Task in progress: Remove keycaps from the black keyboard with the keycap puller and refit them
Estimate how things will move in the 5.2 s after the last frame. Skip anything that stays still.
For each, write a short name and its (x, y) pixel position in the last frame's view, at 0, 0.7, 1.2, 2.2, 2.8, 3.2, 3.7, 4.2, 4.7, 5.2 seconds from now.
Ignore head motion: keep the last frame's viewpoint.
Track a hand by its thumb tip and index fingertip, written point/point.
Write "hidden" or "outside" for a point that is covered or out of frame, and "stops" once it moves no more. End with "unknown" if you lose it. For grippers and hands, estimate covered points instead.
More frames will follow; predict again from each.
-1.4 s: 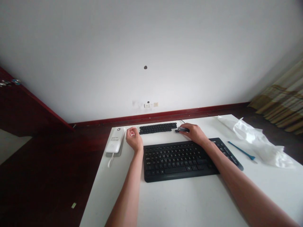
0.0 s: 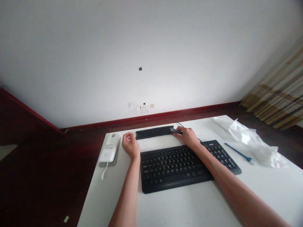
black keycap puller: (177, 131) (177, 131) (188, 126) (164, 152) (163, 153) (164, 154) (164, 154) (163, 156) stops
left hand: (131, 135)/(132, 133) (131, 135)/(133, 133) (134, 135)/(136, 135) (147, 166)/(146, 171) (146, 165)/(145, 172) (147, 165)/(146, 171) (151, 186)/(147, 171) (155, 193)/(152, 174) stops
right hand: (175, 133)/(177, 133) (175, 133)/(176, 132) (183, 127)/(180, 127) (158, 154)/(155, 155) (157, 156)/(155, 156) (157, 156)/(154, 157) (158, 158)/(157, 161) (155, 161)/(156, 164) (155, 161)/(157, 165) (155, 162)/(157, 167)

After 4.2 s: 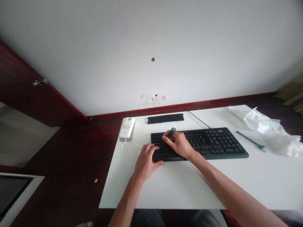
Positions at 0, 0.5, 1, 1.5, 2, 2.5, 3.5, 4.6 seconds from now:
black keycap puller: (170, 134) (170, 135) (170, 135) (171, 143) (169, 143) (164, 137) (170, 130) (178, 124)
wide black keycap: hidden hidden hidden (157, 151) (157, 151) (155, 150) (154, 150) (150, 128)
left hand: (163, 163)/(160, 148) (163, 162)/(160, 149) (163, 161)/(160, 149) (156, 152)/(159, 149) (155, 152)/(159, 149) (155, 152)/(158, 149) (155, 151)/(157, 147) (148, 130)/(150, 129)
right hand: (163, 136)/(164, 140) (163, 137)/(164, 141) (163, 138)/(165, 142) (163, 151)/(160, 150) (161, 152)/(160, 150) (158, 148)/(159, 145) (163, 139)/(164, 137) (169, 130)/(170, 129)

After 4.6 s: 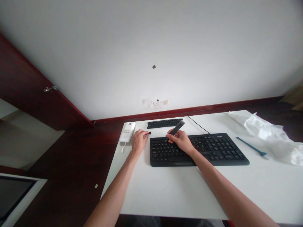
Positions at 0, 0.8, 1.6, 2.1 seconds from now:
left hand: (148, 135)/(149, 134) (151, 132)/(152, 130) (150, 132)/(151, 129) (150, 131)/(150, 125)

